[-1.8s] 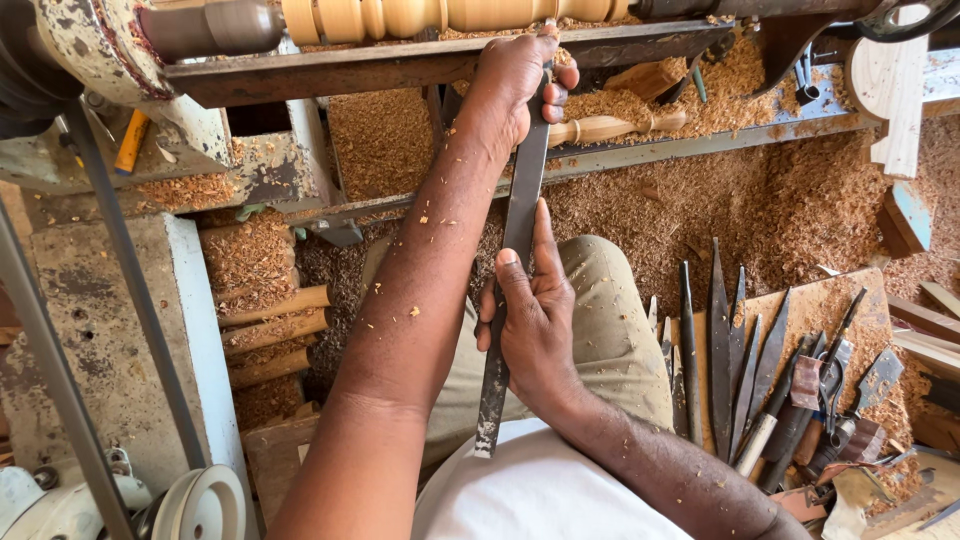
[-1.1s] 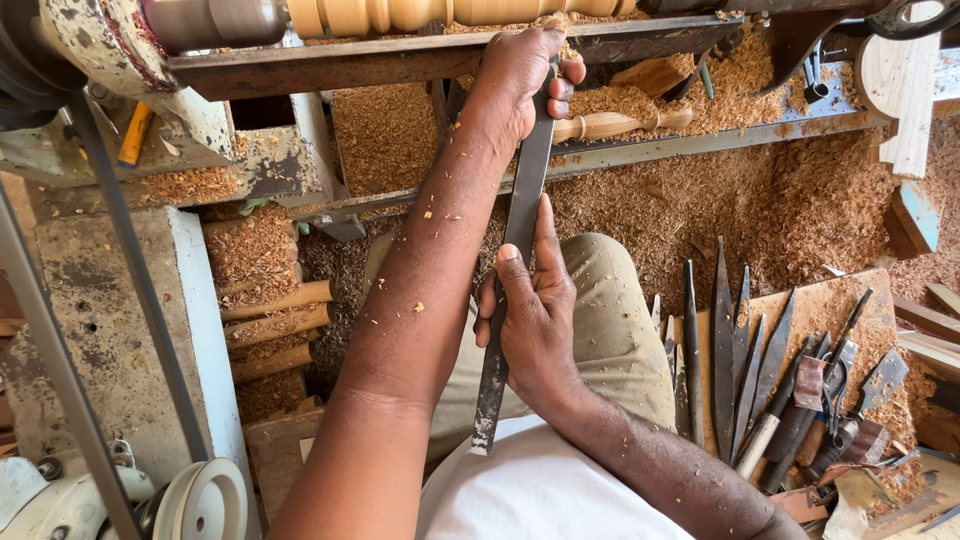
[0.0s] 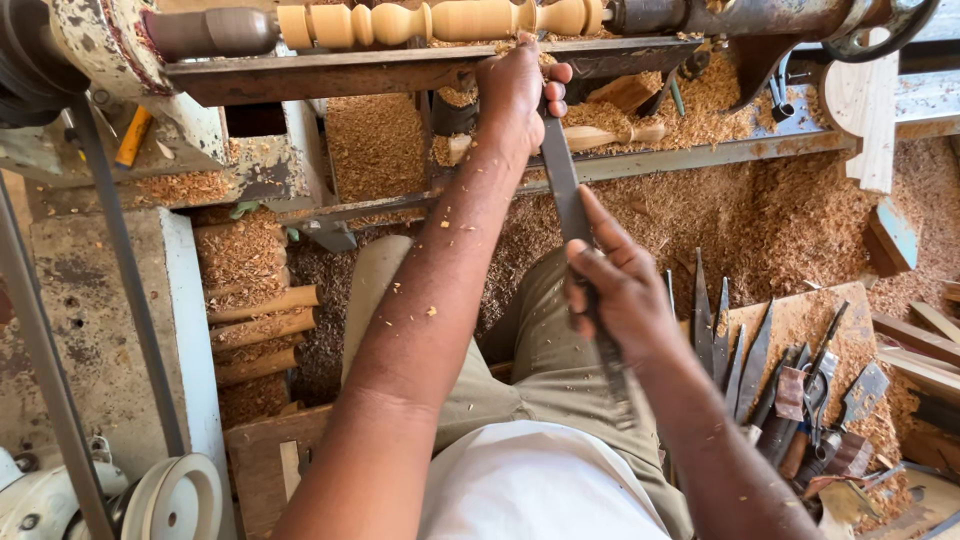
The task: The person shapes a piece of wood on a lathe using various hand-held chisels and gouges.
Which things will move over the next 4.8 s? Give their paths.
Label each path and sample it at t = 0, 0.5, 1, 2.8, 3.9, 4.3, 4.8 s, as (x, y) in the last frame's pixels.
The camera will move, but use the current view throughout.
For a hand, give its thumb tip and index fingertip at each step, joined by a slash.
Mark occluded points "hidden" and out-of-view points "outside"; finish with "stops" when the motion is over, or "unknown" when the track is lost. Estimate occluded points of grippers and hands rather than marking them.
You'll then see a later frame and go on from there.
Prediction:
long flat steel chisel: (574, 228) (516, 240) (568, 234) (685, 370) stops
gouge with pale handle: (759, 417) (759, 417) (759, 417) (768, 432) (662, 316) (546, 208) (562, 190)
right hand: (576, 247)/(584, 192) (506, 252)/(536, 196) (563, 247)/(573, 189) (736, 434)/(751, 439) (627, 369)/(634, 310) (543, 229)/(532, 186) (558, 213)/(545, 171)

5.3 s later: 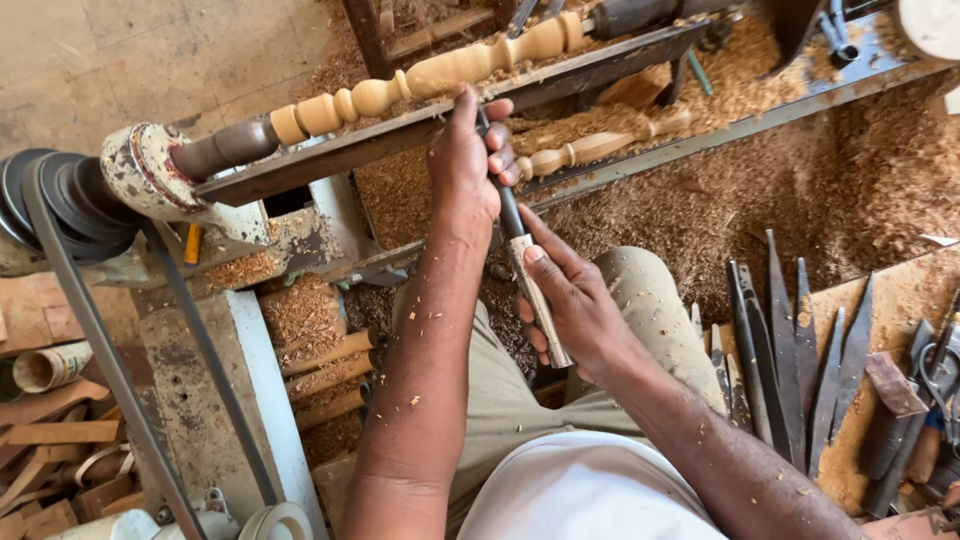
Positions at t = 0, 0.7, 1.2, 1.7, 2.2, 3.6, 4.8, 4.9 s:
gouge with pale handle: (518, 237) (536, 231) (533, 229) (544, 221) (545, 223) (571, 213) (551, 222) (542, 226)
left hand: (462, 85)/(506, 109) (481, 83)/(520, 103) (476, 77)/(520, 100) (500, 79)/(526, 101) (479, 83)/(515, 101) (506, 81)/(532, 104) (493, 90)/(517, 107) (489, 94)/(514, 107)
right hand: (529, 253)/(522, 207) (549, 245)/(538, 199) (545, 246)/(534, 202) (561, 238)/(548, 197) (567, 236)/(550, 194) (593, 225)/(572, 184) (560, 236)/(547, 194) (551, 242)/(538, 199)

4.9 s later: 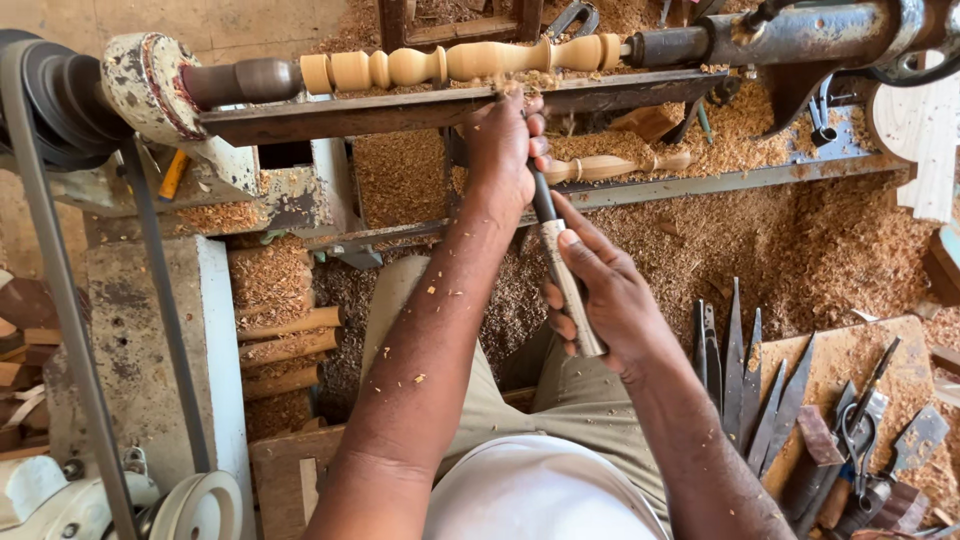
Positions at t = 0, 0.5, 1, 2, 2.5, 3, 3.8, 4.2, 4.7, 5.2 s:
gouge with pale handle: (550, 222) (515, 235) (540, 225) (556, 218) (518, 231) (527, 228) (557, 217) stops
left hand: (516, 85)/(537, 103) (489, 93)/(514, 111) (513, 81)/(541, 103) (527, 77)/(552, 99) (490, 90)/(519, 107) (503, 85)/(530, 102) (526, 79)/(549, 99) (515, 76)/(545, 99) (532, 78)/(557, 98) (545, 75)/(566, 100)
right hand: (567, 235)/(555, 194) (528, 253)/(524, 209) (561, 241)/(552, 198) (572, 236)/(562, 192) (529, 253)/(523, 205) (539, 249)/(534, 202) (577, 235)/(566, 193) (578, 238)/(565, 194) (580, 232)/(569, 191) (572, 237)/(568, 192)

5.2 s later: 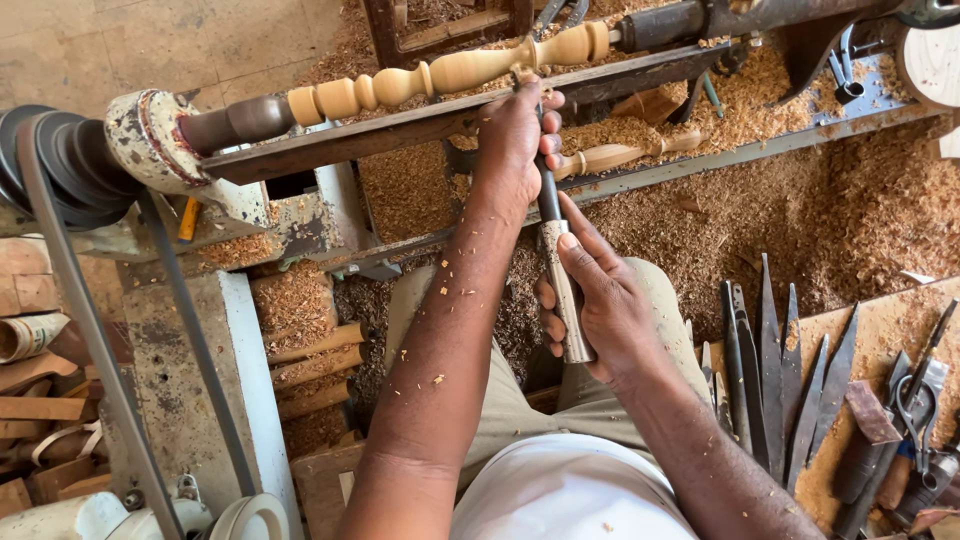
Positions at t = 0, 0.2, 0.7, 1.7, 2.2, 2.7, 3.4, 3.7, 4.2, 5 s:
gouge with pale handle: (552, 222) (552, 228) (547, 230) (470, 258) (497, 269) (694, 333) (624, 218) (618, 220) (590, 225) (580, 222)
left hand: (533, 79)/(557, 102) (536, 85)/(559, 108) (504, 91)/(534, 108) (465, 109)/(494, 128) (475, 118)/(500, 144) (511, 79)/(511, 78) (578, 91)/(597, 95) (581, 91)/(599, 98) stops
right hand: (566, 244)/(561, 197) (564, 248)/(562, 199) (561, 246)/(551, 200) (476, 280)/(484, 227) (504, 297)/(513, 241) (700, 358)/(699, 310) (631, 238)/(625, 190) (626, 239)/(621, 192) (590, 244)/(596, 200) (577, 240)/(591, 194)

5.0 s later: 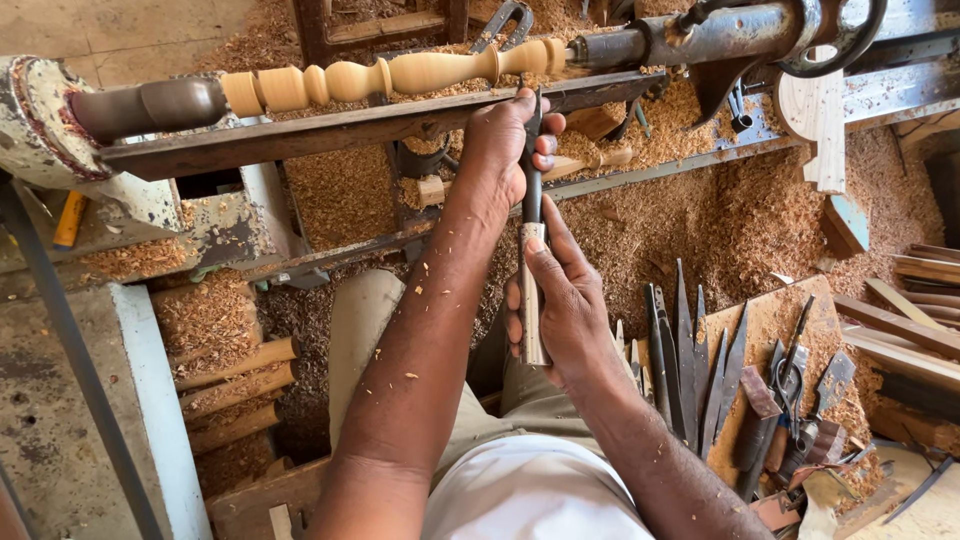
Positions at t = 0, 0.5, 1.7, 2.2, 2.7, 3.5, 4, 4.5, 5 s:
gouge with pale handle: (533, 225) (527, 227) (738, 409) (767, 398) (783, 401) (842, 411) stops
wide pointed dark steel chisel: (701, 360) (701, 360) (701, 360) (701, 360) (726, 371) (713, 374) (619, 337) (582, 254) (586, 243)
right hand: (533, 245)/(542, 197) (526, 247)/(536, 200) (703, 431)/(730, 405) (728, 413)/(759, 396) (714, 335)/(721, 335) (682, 315)/(704, 302) (630, 394)/(620, 320) (622, 295)/(604, 226) (634, 281)/(607, 215)

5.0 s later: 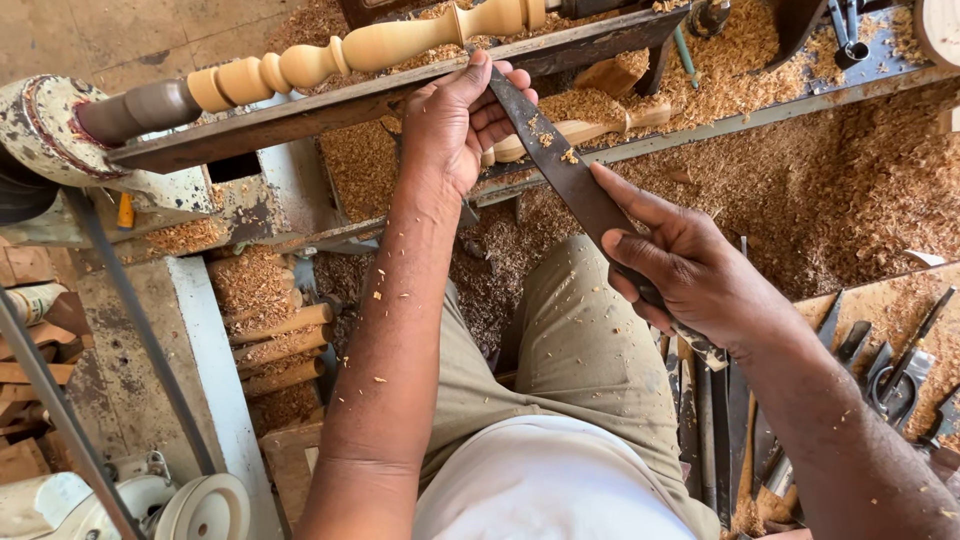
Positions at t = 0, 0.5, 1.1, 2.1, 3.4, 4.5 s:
wide pointed dark steel chisel: (588, 202) (586, 191) (586, 192) (574, 201) (451, 258) (420, 256)
right hand: (609, 242)/(596, 169) (611, 234)/(598, 163) (608, 234)/(595, 161) (590, 243)/(584, 167) (475, 284)/(516, 214) (469, 276)/(505, 203)

